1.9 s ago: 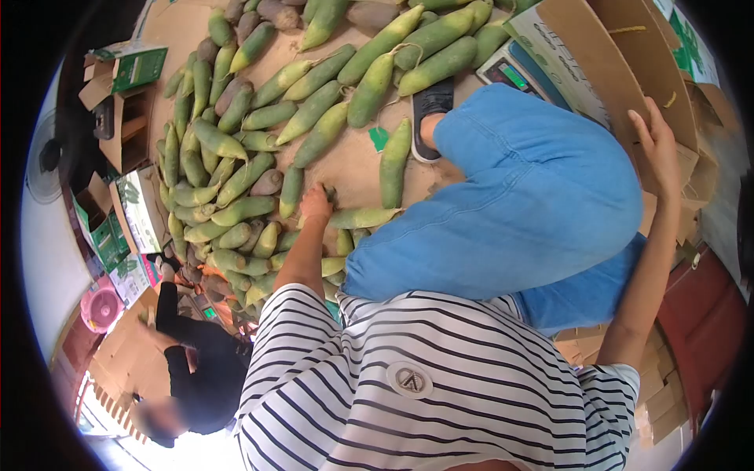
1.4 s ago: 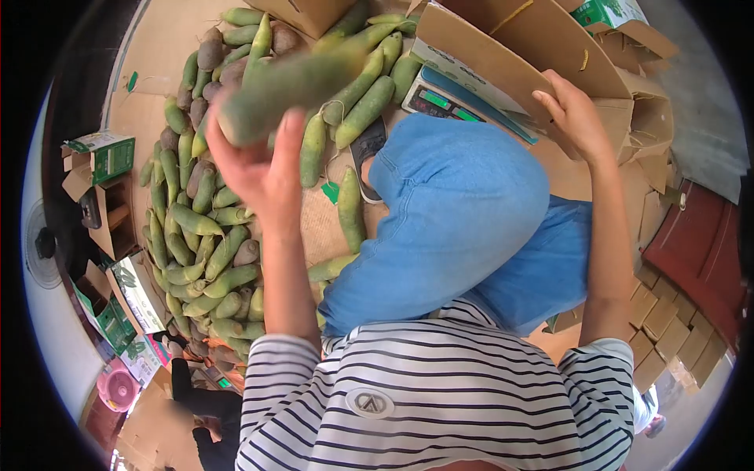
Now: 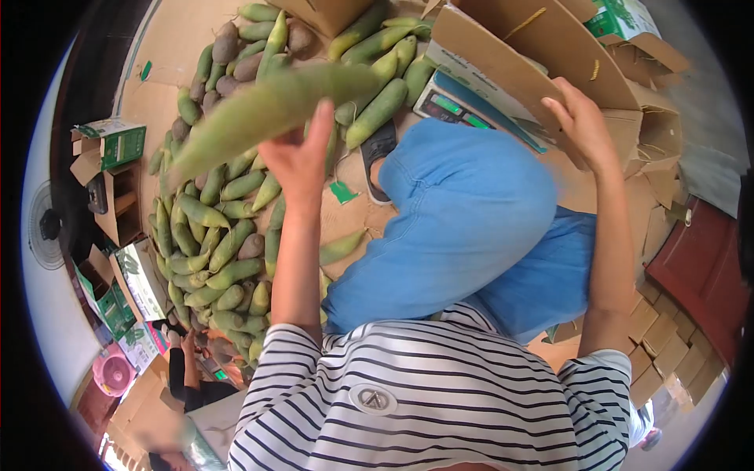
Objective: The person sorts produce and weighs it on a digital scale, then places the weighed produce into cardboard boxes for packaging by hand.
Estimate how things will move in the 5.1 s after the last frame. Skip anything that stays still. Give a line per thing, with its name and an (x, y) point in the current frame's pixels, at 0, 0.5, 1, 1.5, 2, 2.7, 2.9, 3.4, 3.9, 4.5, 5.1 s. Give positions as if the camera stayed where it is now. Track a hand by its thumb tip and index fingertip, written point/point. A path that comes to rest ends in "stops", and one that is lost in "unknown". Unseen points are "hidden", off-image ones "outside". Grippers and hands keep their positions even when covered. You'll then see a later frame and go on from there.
green radish: (271, 112) (511, 47) (511, 47) (511, 47) (511, 47) (511, 47) (511, 47) (511, 47) hidden hidden hidden
green radish: (339, 248) (339, 248) (337, 247) (374, 18) (537, 51) stops
green radish: (320, 148) (320, 148) (320, 148) (320, 148) (323, 137) (331, 136) (355, 99) (579, 57) hidden hidden hidden
cardboard box with yellow handles: (530, 71) (530, 81) (517, 72) (545, 68) (523, 67) (530, 60) (539, 57) (561, 67) (592, 106) (591, 103) (579, 91)
left hand: (328, 104)/(296, 85) (369, 146)/(354, 135) (342, 257)/(334, 242) (419, 34)/(390, 5) (337, 157)/(320, 152) (347, 152)/(325, 142) (384, 119)/(355, 95) (542, 126)/(536, 75) (603, 107)/(603, 76) (550, 104)/(565, 77) (541, 101)/(552, 79)
right hand: (549, 99)/(554, 85) (546, 103)/(552, 83) (541, 99)/(544, 86) (548, 101)/(552, 84) (548, 99)/(554, 84) (551, 98)/(558, 84) (550, 101)/(556, 86) (552, 110)/(568, 104) (581, 109)/(590, 99) (598, 109)/(594, 100) (641, 264)/(658, 268)

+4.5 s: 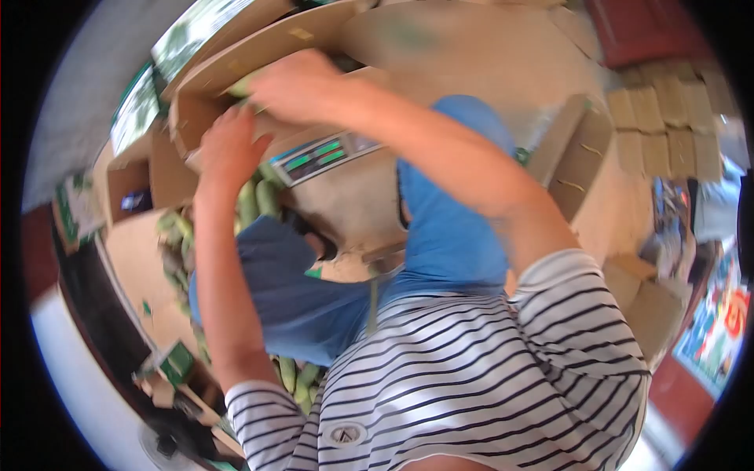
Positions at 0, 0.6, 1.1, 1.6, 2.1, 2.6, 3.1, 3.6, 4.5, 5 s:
cardboard box with yellow handles: (277, 94) (281, 90) (271, 99) (237, 139) (233, 150) (239, 123) (251, 105) (255, 105) (313, 87) (538, 213)
cardboard box with yellow handles: (571, 155) (571, 155) (561, 125) (489, 23) (450, 27) (497, 24) stops
left hand: (264, 136)/(251, 110) (268, 135)/(254, 118) (273, 124)/(266, 121) (323, 80)/(308, 59) (303, 102)/(286, 83) (256, 132)/(257, 128) (251, 133)/(255, 130) (253, 128)/(257, 126) (303, 123)/(301, 115) (469, 159)/(484, 149)
right hand: (271, 100)/(269, 94) (545, 81)/(565, 63) (544, 122)/(549, 128) (472, 28)/(481, 20) (426, 0)/outside (277, 40)/(273, 26) (284, 45)/(286, 33) (282, 45)/(285, 32) (348, 42)/(354, 28) (576, 217)/(579, 213)

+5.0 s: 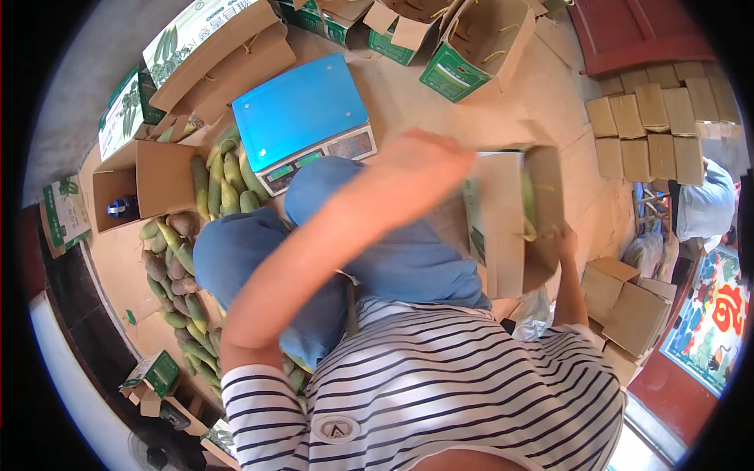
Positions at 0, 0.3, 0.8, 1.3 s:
cardboard box with yellow handles: (516, 221) (542, 230) (534, 220) (534, 220)
cardboard box with yellow handles: (481, 47) (481, 47) (481, 47) (456, 94)
left hand: (443, 172)/(457, 162) (337, 117)/(334, 110) (303, 139)/(292, 130) (294, 146)/(280, 138)
right hand: (554, 224)/(557, 220) (561, 261)/(563, 265) (498, 88)/(498, 73) (419, 125)/(421, 117)

